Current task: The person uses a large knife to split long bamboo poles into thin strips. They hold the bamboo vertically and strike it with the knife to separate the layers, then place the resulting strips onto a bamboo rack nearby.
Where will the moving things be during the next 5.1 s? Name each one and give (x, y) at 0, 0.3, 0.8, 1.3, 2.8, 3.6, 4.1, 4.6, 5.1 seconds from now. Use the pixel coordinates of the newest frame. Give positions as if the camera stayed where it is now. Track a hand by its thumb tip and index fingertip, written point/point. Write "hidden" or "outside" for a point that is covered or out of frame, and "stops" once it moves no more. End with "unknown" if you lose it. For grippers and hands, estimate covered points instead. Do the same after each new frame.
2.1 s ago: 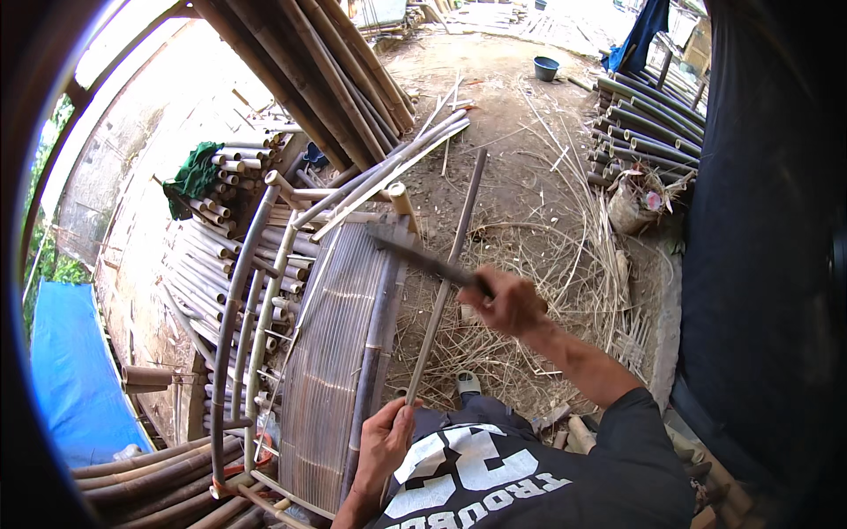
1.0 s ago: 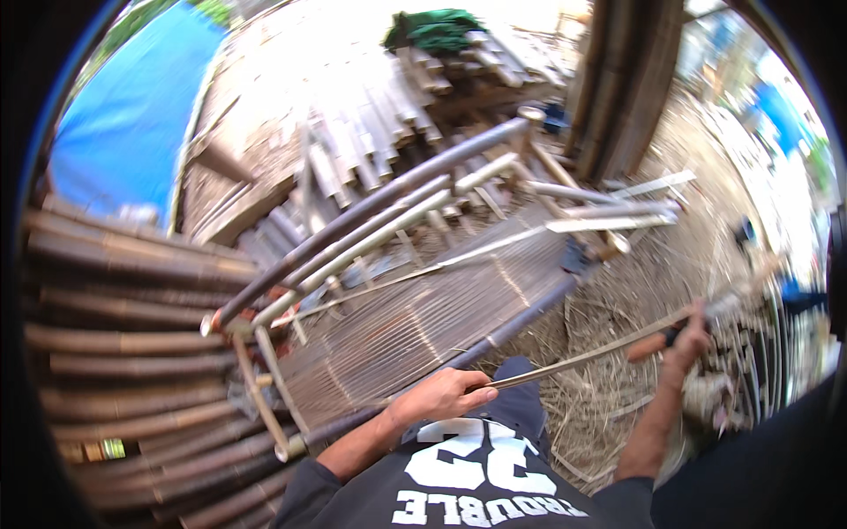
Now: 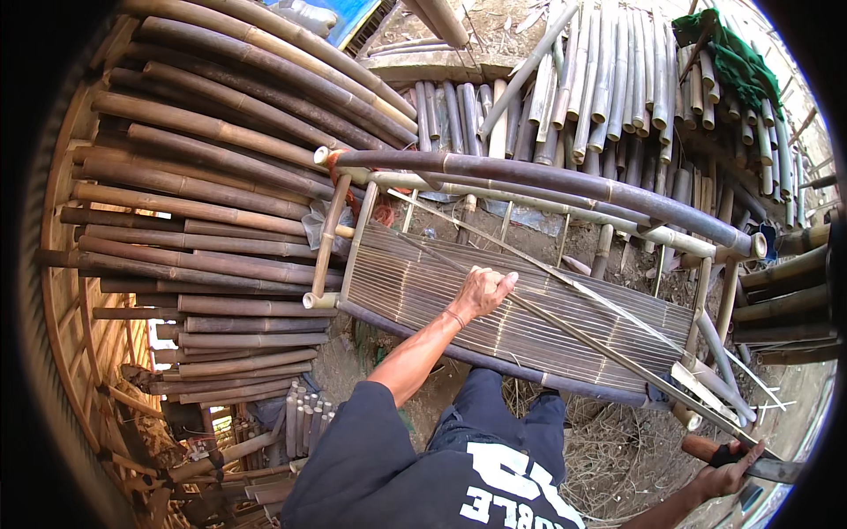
large knife with wooden handle: (752, 463) (755, 446) (754, 426) (751, 410) (563, 363) (566, 354) (558, 354) (547, 373) (530, 487)
long thin bamboo strip: (556, 321) (543, 314) (542, 313) (542, 306) (560, 286) (569, 282) (533, 261) (533, 261) hidden
long thin bamboo strip with pale inner face: (559, 275) (559, 275) (559, 275) (559, 275) (595, 387) (593, 381) (587, 384) (520, 400) (534, 430)
left hand: (516, 277)/(501, 292) (500, 268)/(486, 286) (502, 265)/(482, 285) (517, 268)/(499, 278) (585, 275)/(565, 276) (589, 282)/(587, 265) (576, 289)/(569, 272) (467, 406)/(461, 396) (391, 428)/(381, 412)
right hand: (761, 442)/(753, 440) (764, 427)/(754, 424) (761, 409)/(753, 404) (755, 394)/(745, 393) (567, 383)/(571, 378) (569, 378)/(574, 369) (561, 383)/(565, 373) (539, 393)/(543, 387) (536, 481)/(543, 468)

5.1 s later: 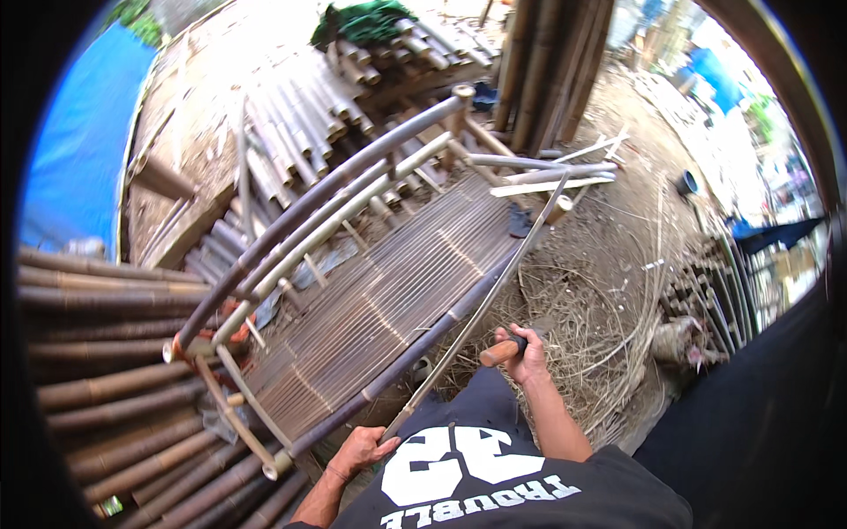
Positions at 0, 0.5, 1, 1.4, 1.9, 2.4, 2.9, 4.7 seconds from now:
large knife with wooden handle: (527, 340) (584, 332) (659, 370) (626, 464) (638, 441) (676, 430) (680, 409) (605, 419)
long thin bamboo strip with pale inner face: (474, 321) (629, 256) (634, 336) (680, 381) (680, 369) (663, 398) (669, 409) (611, 330)
left hand: (401, 440)/(383, 444) (526, 364)/(528, 307) unknown
right hand: (520, 330)/(512, 323) (561, 360)/(546, 328) (634, 403)/(656, 377) (609, 475)/(609, 469) (625, 464)/(625, 452) (659, 472)/(665, 463) (662, 444)/(657, 446) (597, 440)/(598, 430)

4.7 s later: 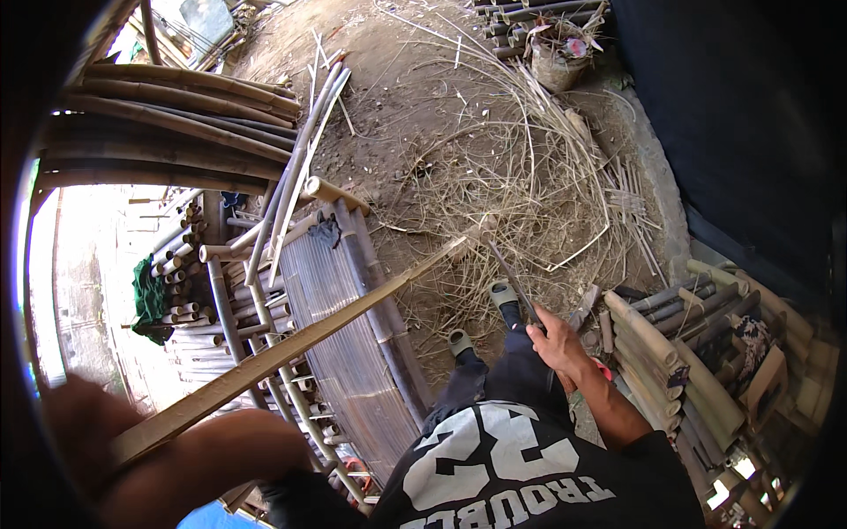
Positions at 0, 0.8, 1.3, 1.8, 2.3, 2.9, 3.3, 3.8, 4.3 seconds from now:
large knife with wooden handle: (519, 294) (418, 238) (466, 249) (441, 246) (450, 244) (471, 251) (485, 226) (409, 299) (349, 407)
long thin bamboo strip with pale inner face: (337, 320) (438, 218) (434, 207) (446, 217) (438, 228) (429, 228) (406, 302) (396, 380) (337, 382)
right hand: (532, 327)/(530, 308) (453, 265)/(462, 267) (485, 266)/(493, 270) (463, 256)/(472, 263) (467, 254)/(475, 259) (480, 256)/(480, 260) (472, 222)/(470, 233) (396, 325)/(403, 333) (369, 424)/(390, 395)

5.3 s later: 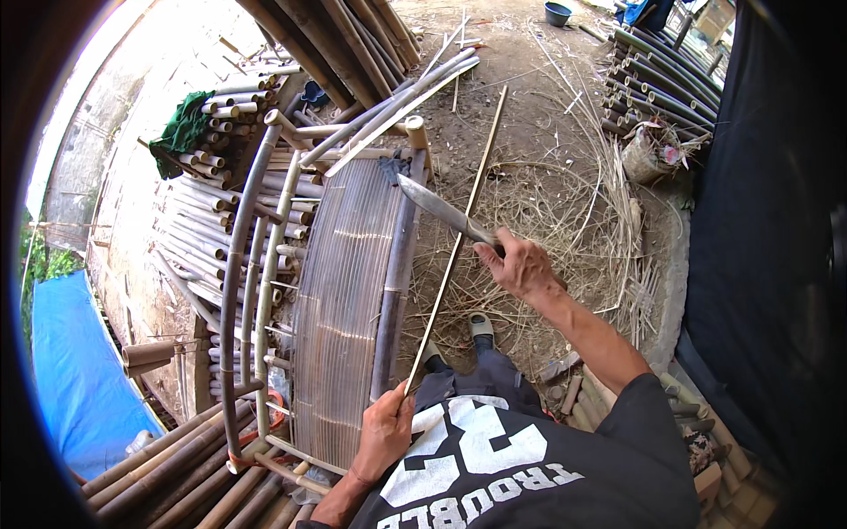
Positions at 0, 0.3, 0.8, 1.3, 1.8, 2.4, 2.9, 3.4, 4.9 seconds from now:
large knife with wooden handle: (461, 222) (521, 170) (574, 140) (410, 323) (442, 253) (513, 159) (648, 128) (504, 196) (462, 234)
long thin bamboo strip with pale inner face: (446, 280) (465, 283) (425, 265) (437, 247) (446, 260) (468, 267) (474, 284) (456, 257) (463, 271)
left hand: (412, 400)/(411, 381) (406, 430)/(404, 414) (381, 416)/(390, 400) (413, 335)/(426, 316) (411, 380)/(421, 357) (402, 422)/(413, 402) (375, 463)/(385, 452) (389, 413)/(388, 396) (418, 384)/(436, 365)
right hand: (478, 248)/(499, 253) (533, 194)/(545, 212) (583, 157)/(582, 176) (441, 320)/(469, 298) (473, 271)/(490, 268) (535, 193)/(553, 198) (645, 109)/(642, 136) (522, 222)/(545, 221) (488, 251)/(514, 238)

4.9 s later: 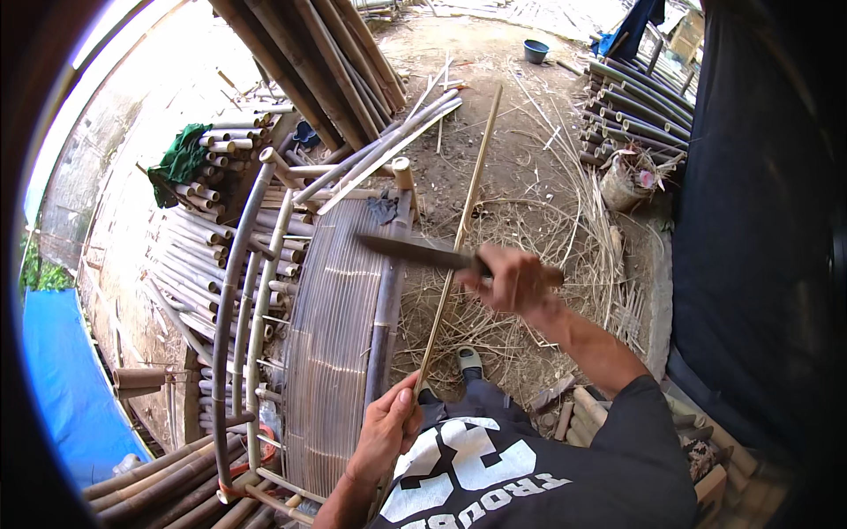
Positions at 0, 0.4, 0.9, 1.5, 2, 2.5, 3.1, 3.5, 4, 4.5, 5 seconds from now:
large knife with wooden handle: (443, 259) (537, 164) (530, 181) (497, 215) (556, 169) (593, 197) (492, 226) (491, 161) (407, 276) (428, 276) (516, 158)
long thin bamboo strip with pale inner face: (445, 291) (472, 321) (442, 292) (481, 272) (509, 276) (457, 246) (368, 291) (436, 255) (414, 246) (435, 242) (466, 247)
left hand: (408, 394)/(424, 379) (381, 466)/(397, 457) (382, 411)/(400, 410) (445, 366)/(446, 357) (442, 418)/(447, 407) (393, 388)/(392, 373) (440, 263)/(434, 256) (379, 373)/(380, 359) (405, 331)/(408, 318) (413, 358)/(413, 339) (391, 432)/(393, 415)
right hand: (467, 272)/(491, 262) (550, 190)/(563, 205) (544, 199)/(551, 217) (509, 249)/(524, 252) (568, 193)/(575, 205) (585, 188)/(580, 204) (469, 223)/(463, 240) (474, 171)/(477, 190) (426, 301)/(454, 291) (448, 287)/(473, 277) (523, 186)/(541, 201)

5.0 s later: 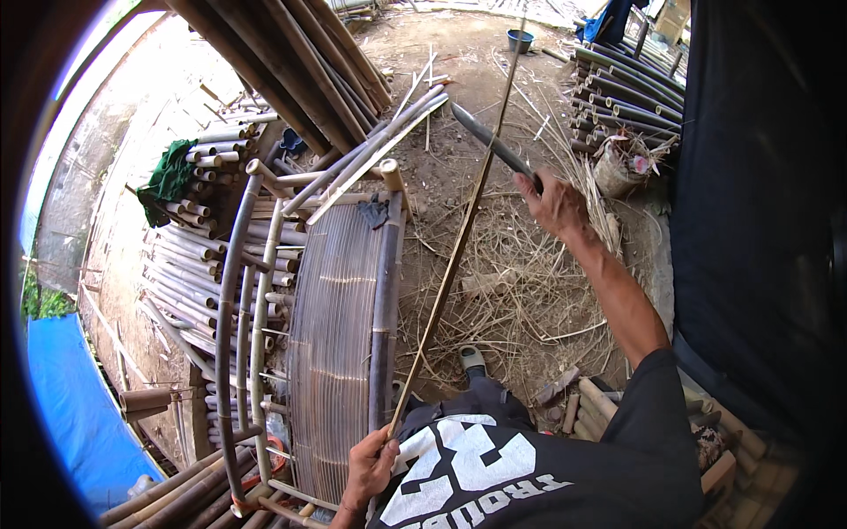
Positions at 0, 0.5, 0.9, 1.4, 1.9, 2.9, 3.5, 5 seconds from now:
large knife with wooden handle: (506, 155) (565, 133) (633, 126) (415, 311) (429, 300) (581, 111) (412, 315) (474, 226)
long thin bamboo strip with pale inner face: (459, 251) (481, 245) (430, 270) (439, 227) (460, 240) (500, 254) (442, 197) (493, 182)
left hand: (394, 443)/(395, 427) (349, 460)/(351, 465) (343, 450)/(345, 455) (414, 337)/(421, 316) (424, 369)/(425, 340) (377, 465)/(384, 448) (402, 334)/(425, 315) (441, 362)/(455, 367)
right hand: (515, 184)/(535, 197) (580, 143)/(600, 150) (630, 140)/(644, 158) (441, 318)/(465, 305) (463, 303)/(482, 294) (591, 150)/(592, 164) (438, 331)/(465, 307) (495, 256)/(513, 250)

